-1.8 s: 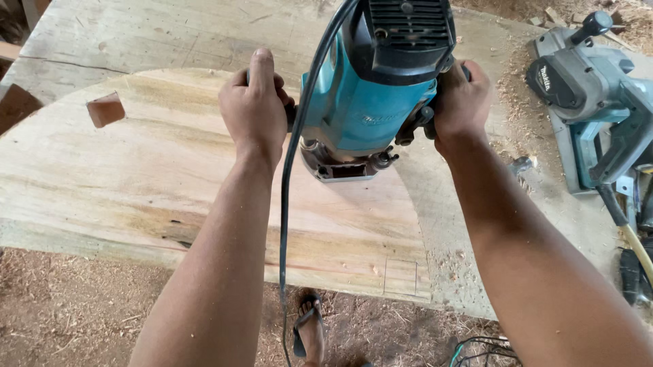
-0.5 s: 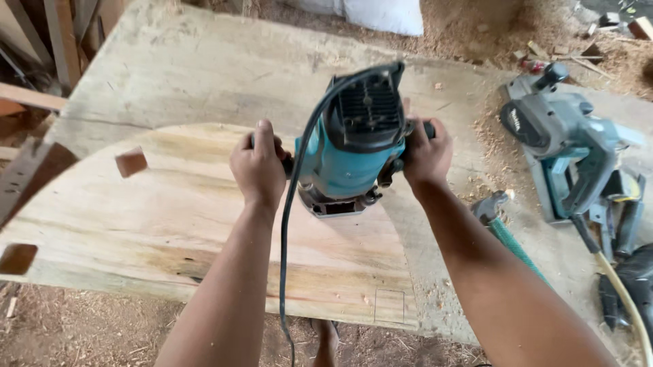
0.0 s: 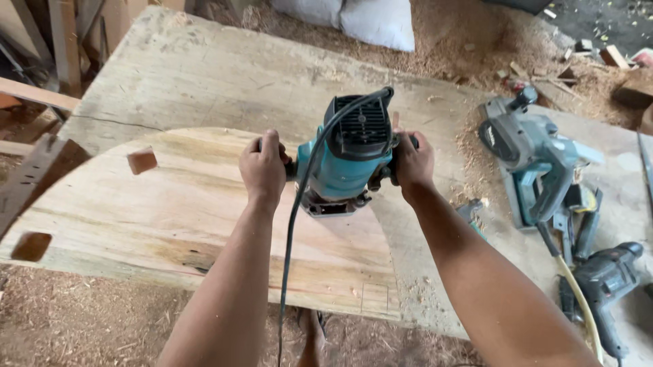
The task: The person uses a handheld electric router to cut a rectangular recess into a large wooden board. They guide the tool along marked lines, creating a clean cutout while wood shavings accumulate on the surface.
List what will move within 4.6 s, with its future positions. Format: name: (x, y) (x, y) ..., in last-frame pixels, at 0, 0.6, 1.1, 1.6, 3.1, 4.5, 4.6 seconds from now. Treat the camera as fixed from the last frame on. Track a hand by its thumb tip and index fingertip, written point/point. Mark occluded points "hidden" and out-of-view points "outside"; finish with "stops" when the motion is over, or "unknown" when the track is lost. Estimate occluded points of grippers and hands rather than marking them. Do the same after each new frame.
teal and black electric router: (348, 155) (348, 160) (349, 163) (350, 164) (347, 171) stops
left hand: (270, 128)/(281, 148) (276, 133)/(283, 153) (282, 130)/(289, 142) (280, 137)/(287, 150) (283, 140)/(288, 154) stops

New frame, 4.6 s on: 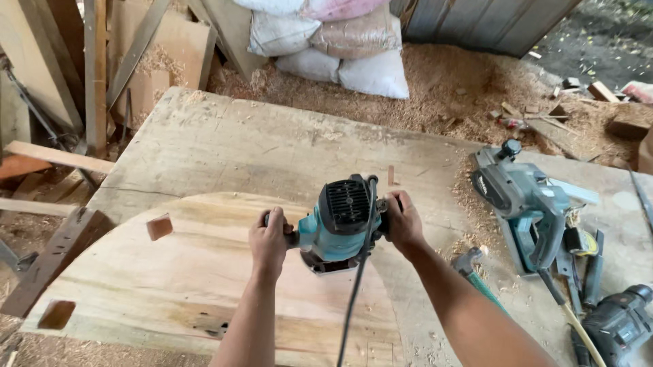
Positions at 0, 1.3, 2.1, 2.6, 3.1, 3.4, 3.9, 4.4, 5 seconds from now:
teal and black electric router: (342, 224) (342, 230) (344, 215) (332, 206) (345, 213) (336, 210) (331, 211) (336, 213) (339, 212)
left hand: (277, 206)/(284, 218) (275, 217)/(284, 226) (267, 202)/(272, 221) (271, 210)/(270, 221) (254, 201)/(262, 216) (264, 174)/(268, 190) (274, 154)/(275, 177) (283, 149)/(287, 171) (285, 150)/(287, 173)
right hand: (389, 193)/(385, 201) (394, 193)/(386, 201) (404, 186)/(399, 189) (384, 277)/(413, 258) (405, 192)/(399, 184) (402, 191)/(392, 195) (404, 216)/(396, 217) (403, 228)/(404, 224) (406, 235)/(403, 231)

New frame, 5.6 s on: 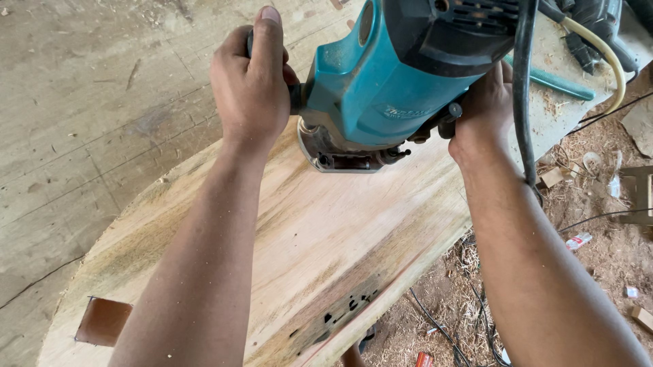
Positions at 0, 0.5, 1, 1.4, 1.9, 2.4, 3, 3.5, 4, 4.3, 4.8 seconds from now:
teal and black electric router: (396, 76) (401, 74) (400, 71) (397, 71) (409, 65) (401, 68) (405, 67) (402, 68) (406, 63) (402, 61) (398, 59)
left hand: (265, 16)/(282, 65) (270, 12)/(281, 57) (278, 1)/(287, 59) (272, 3)/(286, 53) outside/(281, 43) outside/(282, 35) (276, 4)/(286, 52) (272, 4)/(282, 53) outside/(286, 54) outside/(292, 41) outside/(291, 41)
right hand: (492, 47)/(472, 57) (505, 38)/(486, 45) (505, 40)/(481, 49) (497, 43)/(478, 46) (512, 50)/(483, 44) (498, 45)/(475, 45) (500, 56)/(478, 55) (503, 49)/(479, 50) (501, 51)/(474, 44) (501, 29)/(481, 37) (501, 34)/(485, 48)

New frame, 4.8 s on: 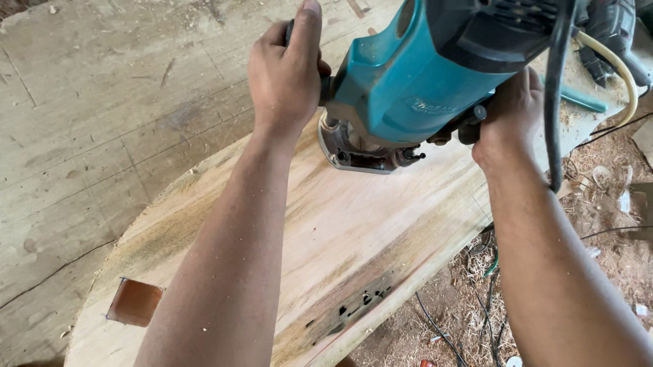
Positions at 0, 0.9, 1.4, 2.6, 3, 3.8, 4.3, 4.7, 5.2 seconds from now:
left hand: (310, 7)/(319, 54) (318, 4)/(324, 53) (316, 7)/(321, 56) (318, 11)/(321, 62) (316, 11)/(322, 59) (317, 15)/(319, 63) stops
right hand: (517, 53)/(502, 66) (518, 60)/(488, 63) (517, 56)/(490, 64) (517, 57)/(485, 58) (518, 52)/(488, 73) (520, 47)/(489, 62) (514, 64)/(485, 69) (513, 57)/(484, 79) (512, 62)/(485, 82)

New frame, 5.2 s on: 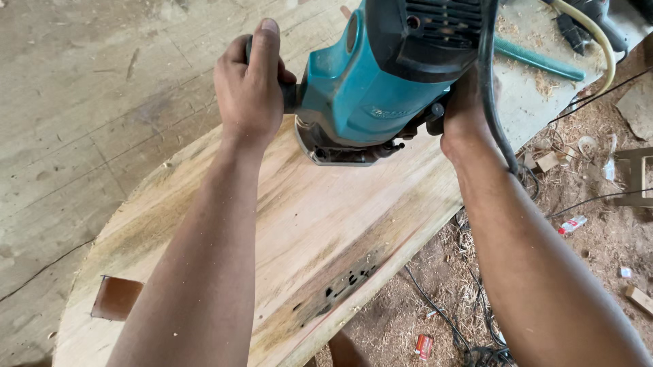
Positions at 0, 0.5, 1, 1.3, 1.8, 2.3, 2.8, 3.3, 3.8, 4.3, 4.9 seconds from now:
left hand: (267, 24)/(279, 67) (268, 27)/(278, 70) (266, 28)/(278, 72) (266, 27)/(280, 71) (269, 29)/(280, 74) (265, 33)/(280, 74) (263, 36)/(278, 74) (264, 33)/(280, 74) (267, 32)/(279, 74) (264, 21)/(280, 61) (269, 67)/(287, 100)
right hand: (471, 49)/(446, 71) (471, 48)/(443, 76) (467, 55)/(441, 62) (473, 55)/(443, 62) (471, 53)/(443, 79) (472, 58)/(442, 77) (469, 54)/(443, 72) (478, 57)/(455, 55) (479, 62)/(452, 60) (464, 58)/(444, 56) (463, 18)/(445, 45)

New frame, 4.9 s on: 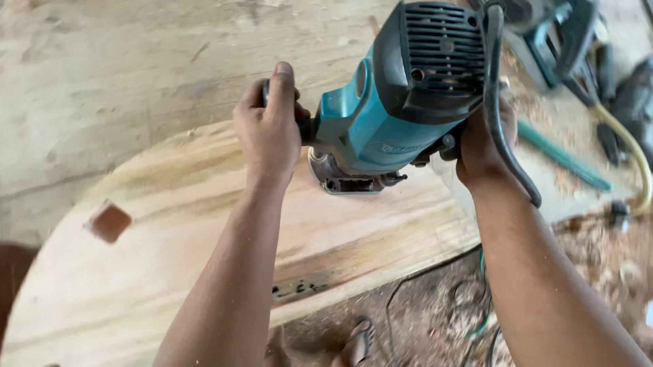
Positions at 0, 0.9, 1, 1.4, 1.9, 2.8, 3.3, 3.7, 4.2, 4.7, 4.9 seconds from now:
teal and black electric router: (393, 107) (417, 126) (416, 126) (399, 114) (407, 119) (382, 115) (390, 118) stops
left hand: (281, 66)/(294, 100) (310, 159)/(328, 165) (320, 163)/(338, 168) (350, 208)/(357, 199) (359, 211)/(363, 208) (360, 206)/(360, 203) (365, 204)/(363, 200) (373, 206)/(365, 202) (379, 207)/(370, 201) stops
right hand: (479, 81)/(458, 101) (488, 118)/(491, 88) (487, 96)/(463, 73) (410, 41)/(404, 56) (453, 96)/(438, 39) (378, 33)/(367, 46) (383, 40)/(384, 51) (383, 37)/(401, 48) (384, 35)/(397, 50) (380, 36)/(389, 50) (378, 36)/(392, 51)

